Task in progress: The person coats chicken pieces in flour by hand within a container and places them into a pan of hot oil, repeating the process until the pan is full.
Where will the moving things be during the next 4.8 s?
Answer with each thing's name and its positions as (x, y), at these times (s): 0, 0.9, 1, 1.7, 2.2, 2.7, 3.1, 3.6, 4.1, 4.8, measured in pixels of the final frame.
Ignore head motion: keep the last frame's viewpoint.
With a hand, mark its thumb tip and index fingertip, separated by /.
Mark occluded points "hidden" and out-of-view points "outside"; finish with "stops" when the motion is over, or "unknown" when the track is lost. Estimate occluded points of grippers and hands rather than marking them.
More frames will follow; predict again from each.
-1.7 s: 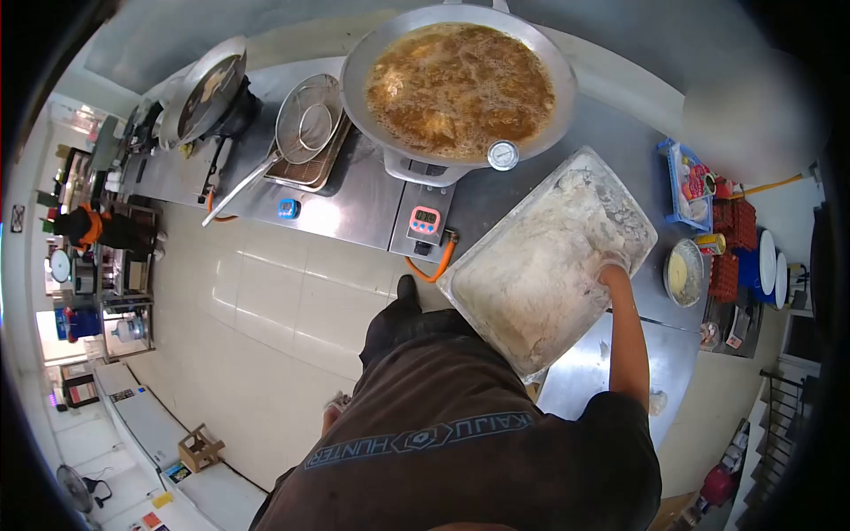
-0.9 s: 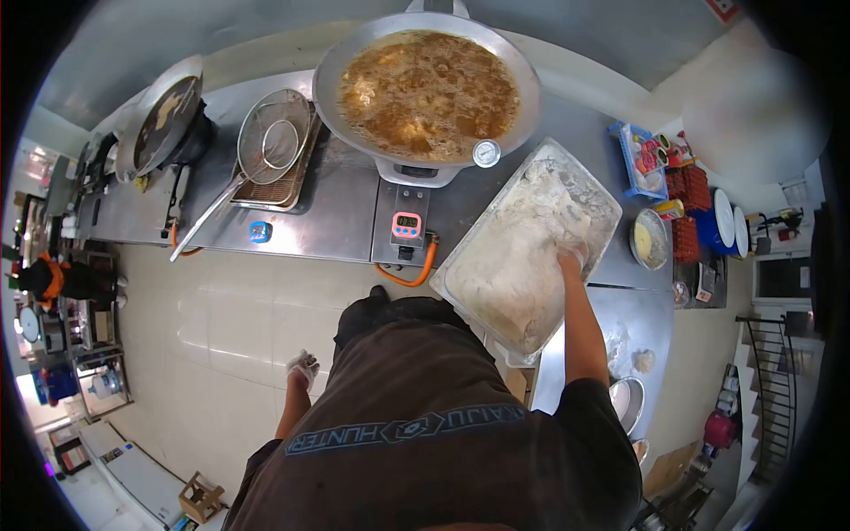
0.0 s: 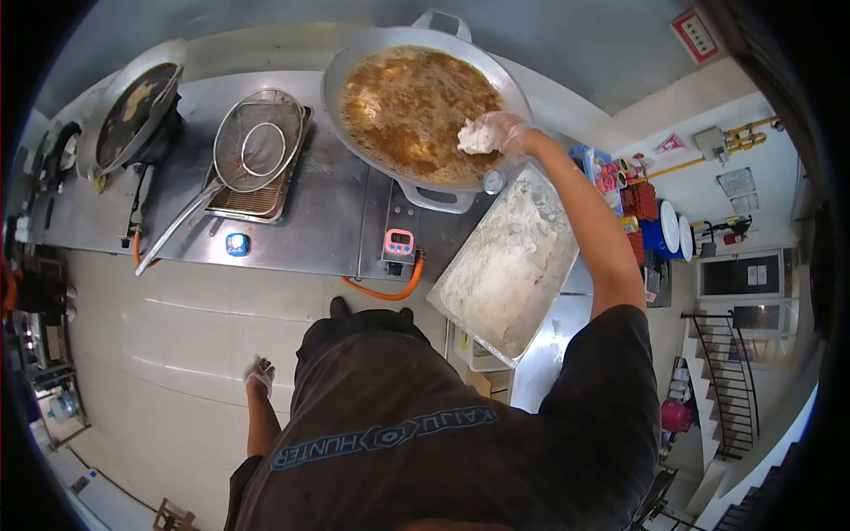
flour-coated chicken piece: hidden hidden (529, 253) (534, 245) (574, 204) (513, 104) (480, 85) (486, 94) stops
left hand: (256, 355)/(263, 361) (274, 383)/(282, 386) (272, 377)/(280, 380) (310, 405)/(321, 408) (294, 390)/(304, 394) (278, 395)/(286, 397) (286, 414)/(295, 414) (286, 395)/(294, 395) (274, 365)/(284, 369) (322, 417)/(332, 418)
right hand: (487, 141)/(476, 129) (530, 245)/(527, 243) (529, 245)/(525, 243) (544, 247)/(544, 239) (597, 213)/(590, 213) (532, 101)/(526, 104) (483, 81)/(482, 82) (571, 206)/(568, 201) (531, 276)/(528, 264) (557, 269)/(557, 268)

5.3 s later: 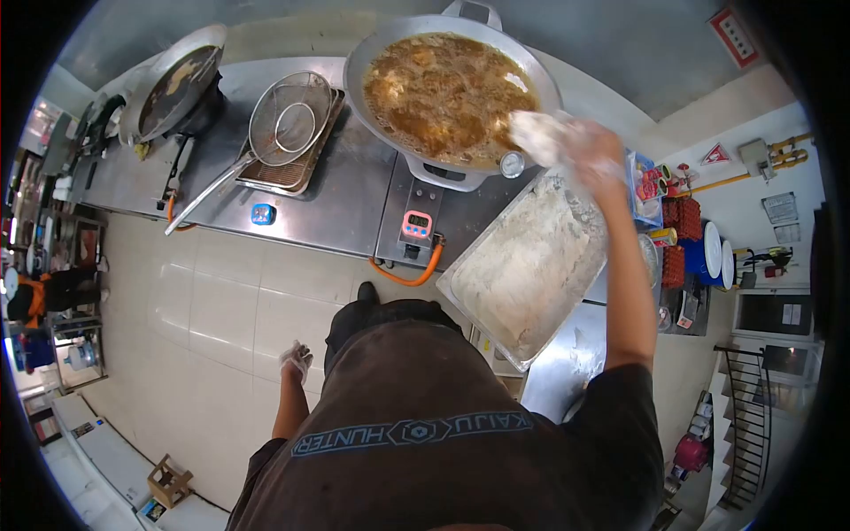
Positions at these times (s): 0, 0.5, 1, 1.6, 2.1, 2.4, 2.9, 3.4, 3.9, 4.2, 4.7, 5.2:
flour-coated chicken piece: (534, 135) (395, 109) stops
flour-coated chicken piece: hidden hidden hidden hidden hidden hidden (529, 261) (528, 263) (521, 273) (545, 265) (492, 63) (450, 43)
left hand: (295, 341)/(303, 347) (279, 368)/(286, 372) (289, 356)/(296, 360) (305, 352)/(315, 356) (313, 400)/(324, 401) (300, 377)/(310, 377) (308, 384)/(319, 388) (304, 357)/(315, 362) (282, 346)/(286, 352) (273, 337)/(276, 342) (259, 322)/(265, 328) (265, 360)/(274, 363)
right hand: (565, 137)/(570, 133) (433, 100)/(425, 91) (583, 251)/(580, 245) (535, 246)/(538, 244) (552, 231)/(551, 227) (551, 205)/(552, 201) (548, 265)/(552, 255) (519, 278)/(525, 282) (535, 275)/(537, 273) (571, 263)/(574, 258) (517, 45)/(527, 40) (482, 24)/(483, 24)

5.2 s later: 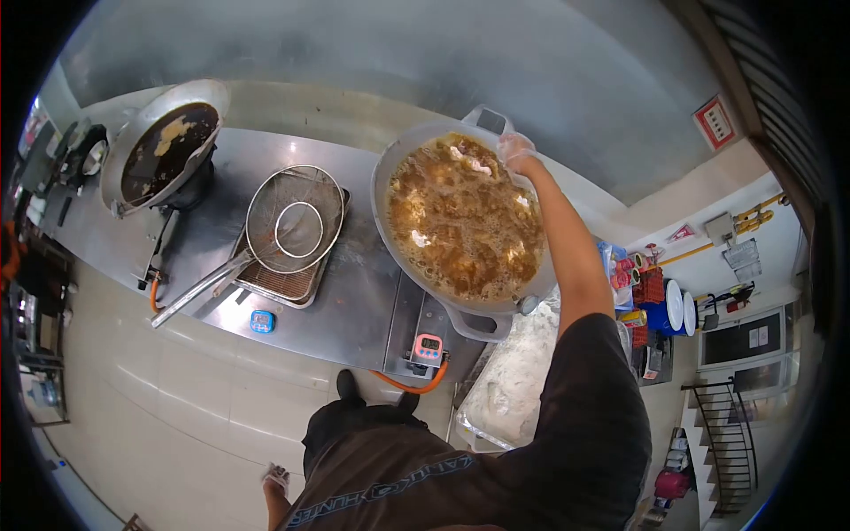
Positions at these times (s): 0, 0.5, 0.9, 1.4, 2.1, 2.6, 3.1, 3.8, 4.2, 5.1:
flour-coated chicken piece: (495, 396) (495, 396) (504, 400) (519, 398) (569, 262) (498, 245) (528, 223) stops
left hand: (266, 460)/(276, 463) (284, 436)/(293, 437) (292, 418)/(300, 424) (324, 466)/(334, 468) (295, 458)/(305, 459) (305, 501)/(315, 502) (290, 472)/(299, 473) (311, 487)/(322, 489) (294, 466)/(304, 468) (319, 482)/(328, 486)
right hand: (505, 145)/(504, 143) (568, 370)/(569, 362) (519, 401)/(522, 397) (524, 399)/(523, 394) (588, 264)/(594, 251) (522, 240)/(518, 226) (541, 213)/(543, 211) (567, 348)/(566, 344) (537, 315)/(538, 307) (539, 307)/(538, 295)

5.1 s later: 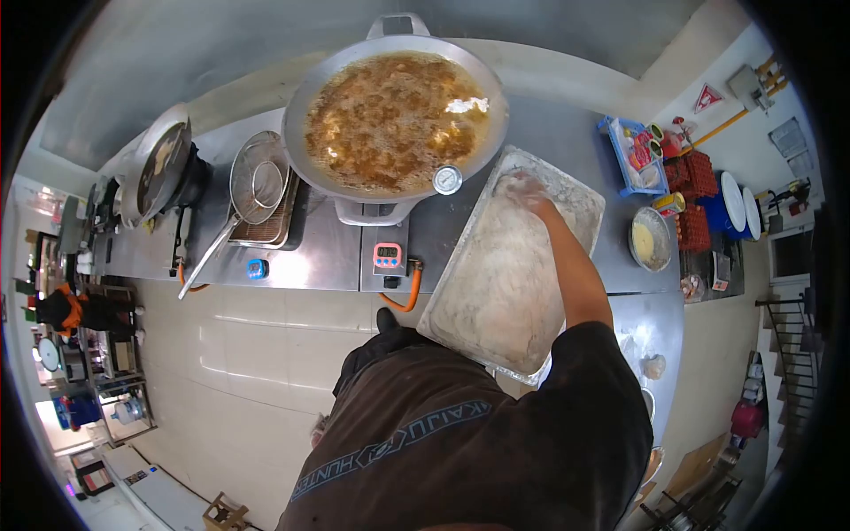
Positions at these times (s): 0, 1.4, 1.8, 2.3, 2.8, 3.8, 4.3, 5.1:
flour-coated chicken piece: (513, 187) (394, 82) (405, 63) hidden hidden hidden hidden hidden
left hand: (317, 410)/(326, 415) (294, 416)/(301, 419) (285, 395)/(295, 396) (304, 399)/(315, 404) (280, 359)/(291, 362) (337, 419)/(348, 423) (314, 399)/(325, 402) (288, 398)/(300, 399)
right hand: (512, 192)/(512, 180) (393, 72)/(403, 62) (397, 57)/(413, 48) (540, 271)/(540, 266) (507, 280)/(509, 279) (509, 244)/(507, 235) (490, 279)/(493, 275) (515, 241)/(508, 243)

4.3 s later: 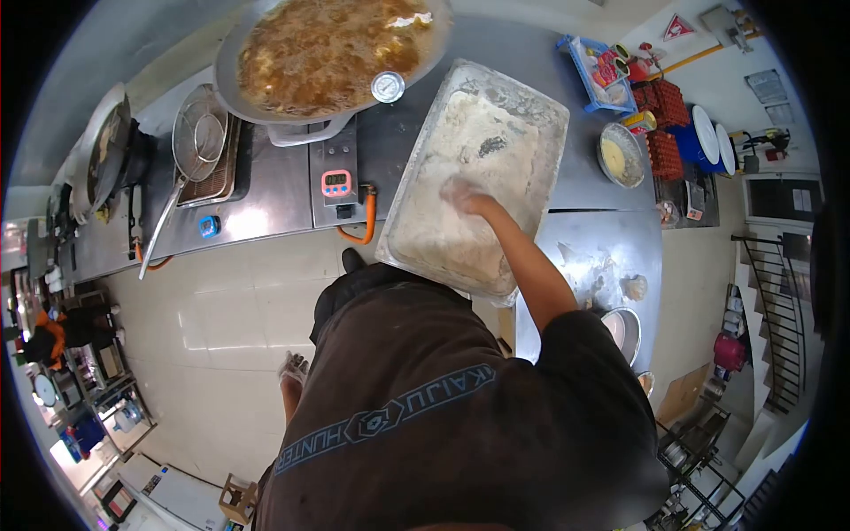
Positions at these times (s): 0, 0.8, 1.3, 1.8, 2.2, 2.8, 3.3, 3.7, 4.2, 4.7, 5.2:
flour-coated chicken piece: hidden hidden hidden (460, 175) (454, 113) (290, 42) hidden hidden hidden hidden hidden
left hand: (286, 353)/(297, 354) (259, 357)/(272, 356) (263, 354)/(275, 357) (250, 333)/(256, 337) (252, 337)/(256, 342) (255, 342)/(263, 346) (270, 350)/(275, 355) (228, 291)/(234, 297) (252, 282)/(263, 285) (395, 235)/(391, 213) (500, 230)/(492, 223)
right hand: (451, 197)/(453, 194) (473, 153)/(465, 156) (461, 182)/(457, 175) (450, 175)/(460, 171) (463, 94)/(484, 87) (300, 18)/(305, 11) (459, 94)/(470, 86) (481, 215)/(495, 207) (482, 194)/(491, 189) (479, 190)/(465, 190) (513, 189)/(493, 180)

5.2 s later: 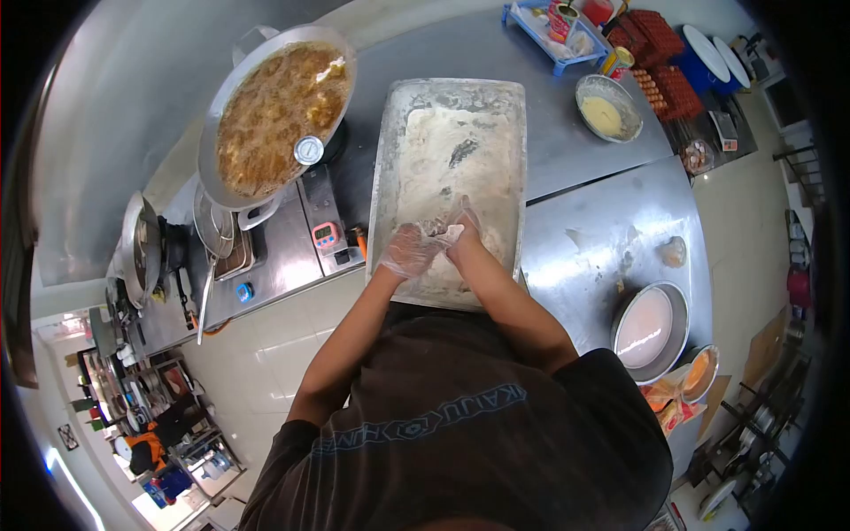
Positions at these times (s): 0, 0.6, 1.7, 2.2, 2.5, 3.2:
left hand: (449, 245)/(444, 239) (396, 214)/(387, 221) (398, 259)/(394, 254) (404, 256)/(397, 250) (399, 248)/(392, 241) (431, 260)/(424, 260)
right hand: (464, 196)/(443, 194) (420, 266)/(413, 247) (411, 148)/(419, 142) (309, 94)/(310, 81) (374, 212)/(378, 197) (429, 241)/(431, 240)

